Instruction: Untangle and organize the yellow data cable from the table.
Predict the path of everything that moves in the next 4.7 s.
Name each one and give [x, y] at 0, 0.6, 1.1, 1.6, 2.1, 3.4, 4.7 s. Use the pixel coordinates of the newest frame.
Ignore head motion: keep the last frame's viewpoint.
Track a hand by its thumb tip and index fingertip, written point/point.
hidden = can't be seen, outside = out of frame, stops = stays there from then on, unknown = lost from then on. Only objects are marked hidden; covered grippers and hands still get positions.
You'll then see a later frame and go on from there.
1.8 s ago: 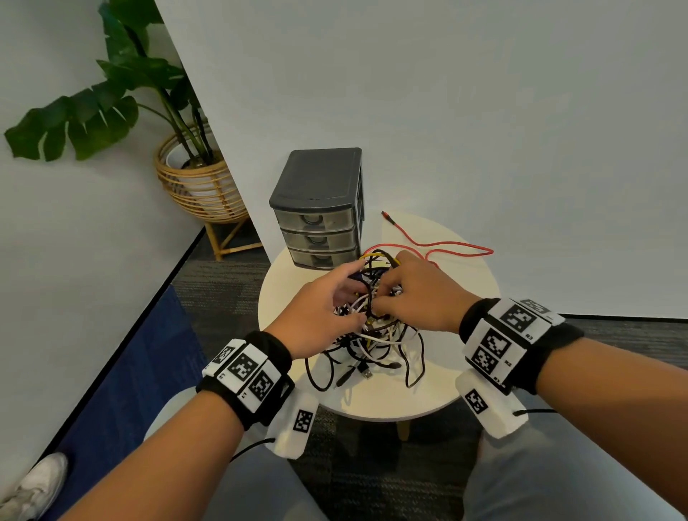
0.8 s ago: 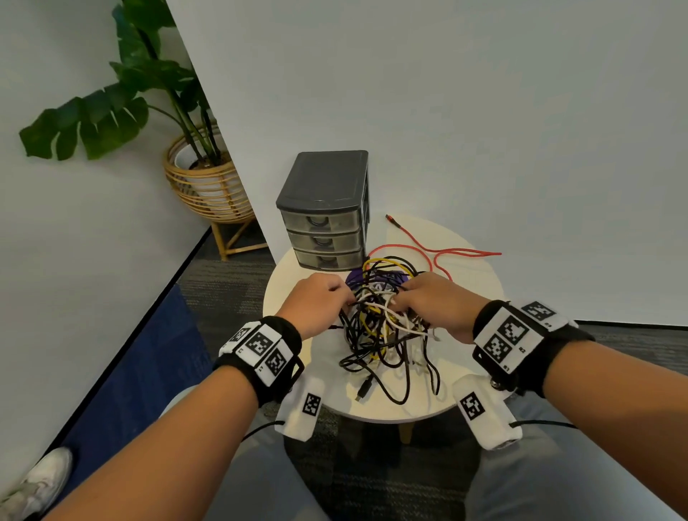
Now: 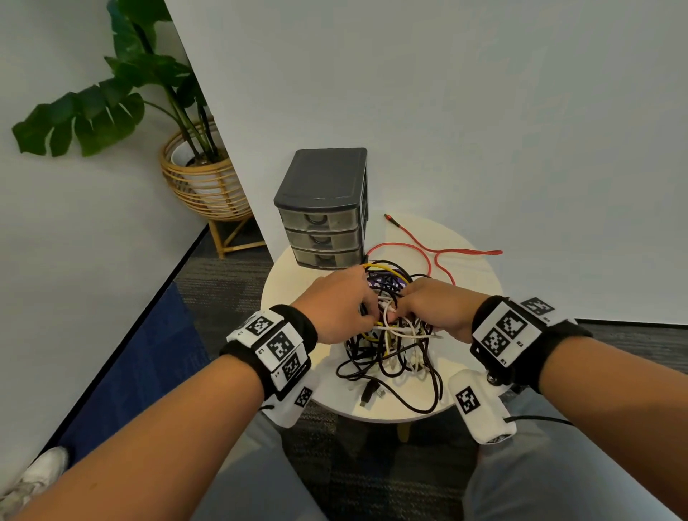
tangled bundle of black and white cables: [390, 338] [379, 333] [383, 337] [381, 324] [389, 333] [388, 324] [386, 329]
yellow data cable: [381, 333] [372, 330] [375, 322] [377, 314] [384, 322] [370, 312] [382, 242]
white data cable: [400, 335] [393, 319] [400, 330] [399, 316] [404, 334] [399, 321] [390, 335]
left hand: [377, 317]/[378, 321] [361, 283]/[359, 296] [372, 287]/[368, 298] [331, 273]/[342, 278] [356, 277]/[359, 294] [354, 281]/[355, 288] [373, 291]/[365, 286]
right hand: [388, 320]/[390, 321] [387, 315]/[386, 326] [385, 303]/[383, 298] [383, 279]/[385, 291] [390, 298]/[380, 303] [386, 267]/[382, 274] [388, 223]/[388, 235]

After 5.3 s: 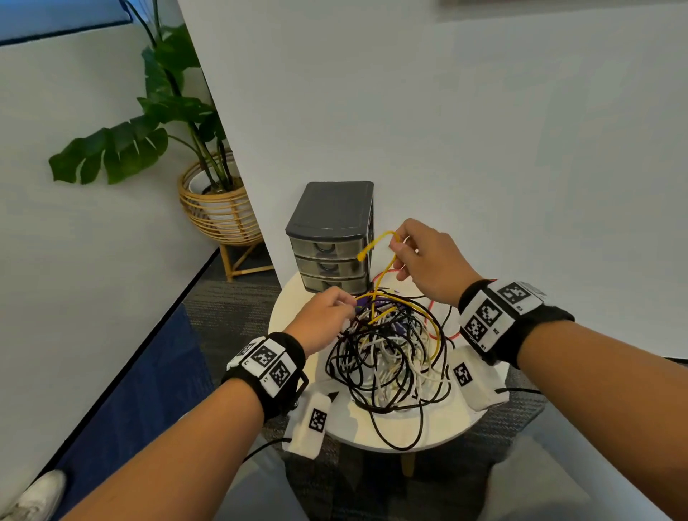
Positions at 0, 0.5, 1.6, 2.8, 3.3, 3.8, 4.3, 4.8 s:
tangled bundle of black and white cables: [387, 354] [391, 356] [371, 349] [376, 348] [372, 338] stops
yellow data cable: [385, 272] [412, 266] [359, 277] [424, 347] [354, 268] [344, 264] [376, 175] [373, 247]
white data cable: [392, 363] [397, 364] [382, 366] [384, 375] [389, 369] [382, 371] [383, 359] [388, 370]
left hand: [350, 308]/[355, 304] [359, 302]/[355, 327] [334, 297]/[329, 309] [347, 283]/[352, 293] [359, 296]/[349, 273] [368, 299]/[359, 284] [359, 304]/[358, 294] [353, 286]/[354, 286]
right hand: [397, 238]/[394, 246] [395, 249]/[385, 262] [387, 294]/[391, 306] [358, 282]/[344, 276] [356, 248]/[359, 253] [343, 242]/[346, 252] [395, 159]/[385, 167] [386, 244]/[359, 224]

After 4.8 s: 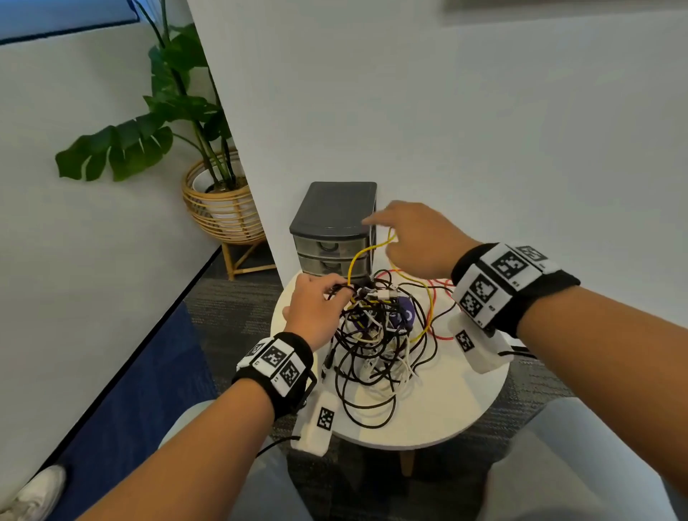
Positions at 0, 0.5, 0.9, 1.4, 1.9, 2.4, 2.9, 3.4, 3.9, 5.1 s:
yellow data cable: [376, 246] [419, 232] [436, 237] [437, 239] [434, 239] [439, 240] [492, 204] [441, 300] [446, 262] [371, 267]
white data cable: [389, 367] [388, 370] [382, 362] [390, 365] [383, 353] [389, 359] [391, 360] [393, 358] [384, 364] [385, 366]
left hand: [356, 284]/[357, 285] [357, 286]/[358, 289] [362, 290]/[358, 287] [355, 297]/[346, 308] [366, 301]/[357, 287] [351, 292]/[348, 292] [340, 296]/[338, 279] [365, 298]/[354, 304] [360, 301]/[364, 288] [355, 249]/[346, 277]
right hand: [389, 243]/[363, 223] [346, 263]/[354, 267] [357, 248]/[364, 256] [368, 277]/[372, 288] [354, 247]/[355, 254] [376, 259]/[376, 271] [482, 46]/[473, 52] [425, 259]/[437, 273] [361, 296]/[366, 302] [425, 258]/[415, 255]

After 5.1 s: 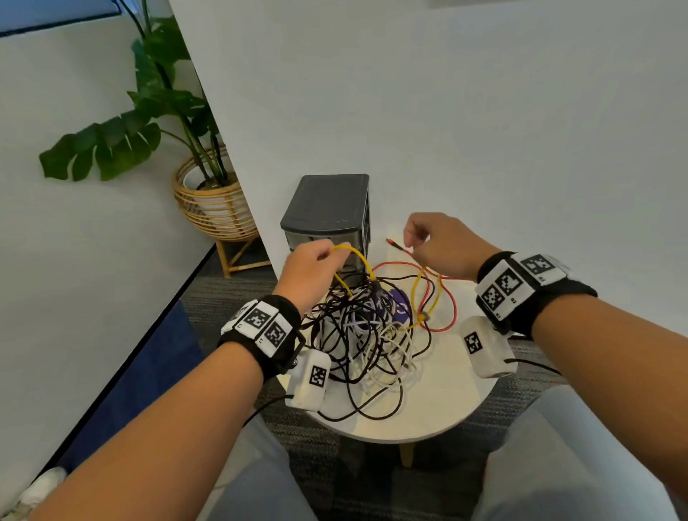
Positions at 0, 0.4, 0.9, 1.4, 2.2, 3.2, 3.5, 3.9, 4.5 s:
tangled bundle of black and white cables: [360, 341] [360, 341] [366, 348] [370, 350] [370, 352] [362, 356] stops
yellow data cable: [363, 261] [334, 280] [417, 322] [411, 282] [404, 270] [410, 149] [409, 180] [414, 246] [416, 251]
white data cable: [382, 360] [382, 360] [381, 368] [382, 353] [373, 358] [367, 357] stops
left hand: [347, 243]/[339, 271] [323, 263]/[334, 267] [384, 324]/[380, 292] [376, 331]/[394, 298] [391, 301]/[393, 288] [417, 303]/[414, 257] [403, 258]/[368, 199] [372, 242]/[362, 200] [385, 224]/[397, 242]
right hand: [418, 250]/[408, 248] [413, 329]/[416, 316] [401, 296]/[419, 301] [398, 255]/[427, 250] [367, 228]/[410, 238] outside/[469, 61] [437, 71]/[458, 122] [411, 188]/[437, 217] [394, 247]/[392, 226]

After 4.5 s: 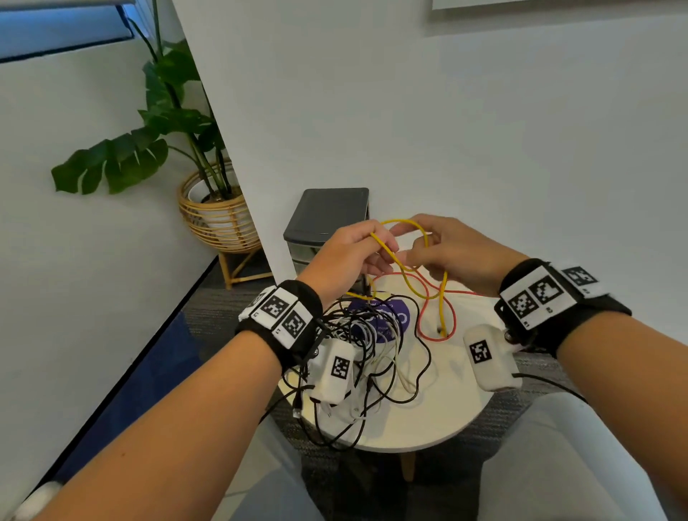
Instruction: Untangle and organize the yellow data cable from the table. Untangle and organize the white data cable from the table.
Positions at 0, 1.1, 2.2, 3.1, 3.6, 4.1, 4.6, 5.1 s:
yellow data cable: [414, 261] [405, 279] [415, 293] stops
white data cable: [369, 365] [369, 365] [369, 365] [364, 373] [364, 349] [367, 350] [362, 357] [368, 370]
left hand: [384, 234]/[396, 252] [364, 292]/[368, 284] [333, 301]/[334, 299] [329, 306]/[339, 306] [328, 307]/[334, 310] [342, 299]/[347, 297] [317, 316]/[328, 315] [334, 304]/[330, 310]
right hand: [393, 256]/[391, 237] [410, 276]/[398, 275] [387, 293]/[392, 290] [394, 355]/[386, 341] [389, 301]/[392, 304] [381, 294]/[381, 297] [402, 295]/[390, 301] [387, 362]/[380, 359]

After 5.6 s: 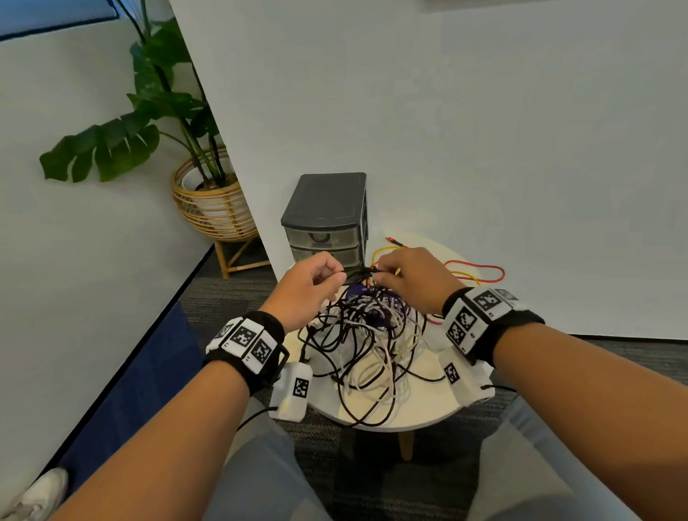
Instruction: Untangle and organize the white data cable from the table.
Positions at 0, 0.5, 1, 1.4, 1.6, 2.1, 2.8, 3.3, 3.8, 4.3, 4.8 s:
tangled bundle of black and white cables: [361, 342] [355, 344] [365, 348] [375, 341] [376, 343] [374, 343] [377, 337] [375, 341] [373, 335] stops
white data cable: [371, 352] [372, 358] [379, 348] [388, 299] [387, 294] [387, 296] [394, 297] [384, 282] [421, 224] [372, 286] [402, 196]
left hand: [342, 273]/[341, 280] [331, 283]/[334, 287] [367, 284]/[369, 283] [385, 309]/[373, 314] [397, 300]/[387, 294] [369, 260]/[377, 269] [373, 268]/[391, 264] [380, 298]/[380, 298] [370, 298]/[370, 288] [369, 288]/[372, 285] [359, 303]/[365, 288]
right hand: [373, 275]/[384, 286] [392, 331]/[393, 328] [403, 311]/[398, 313] [407, 255]/[405, 257] [399, 264]/[398, 265] [411, 316]/[415, 315] [425, 300]/[412, 276] [391, 225]/[400, 251] [447, 120]/[464, 151] [372, 291]/[384, 299] [437, 139]/[453, 151]

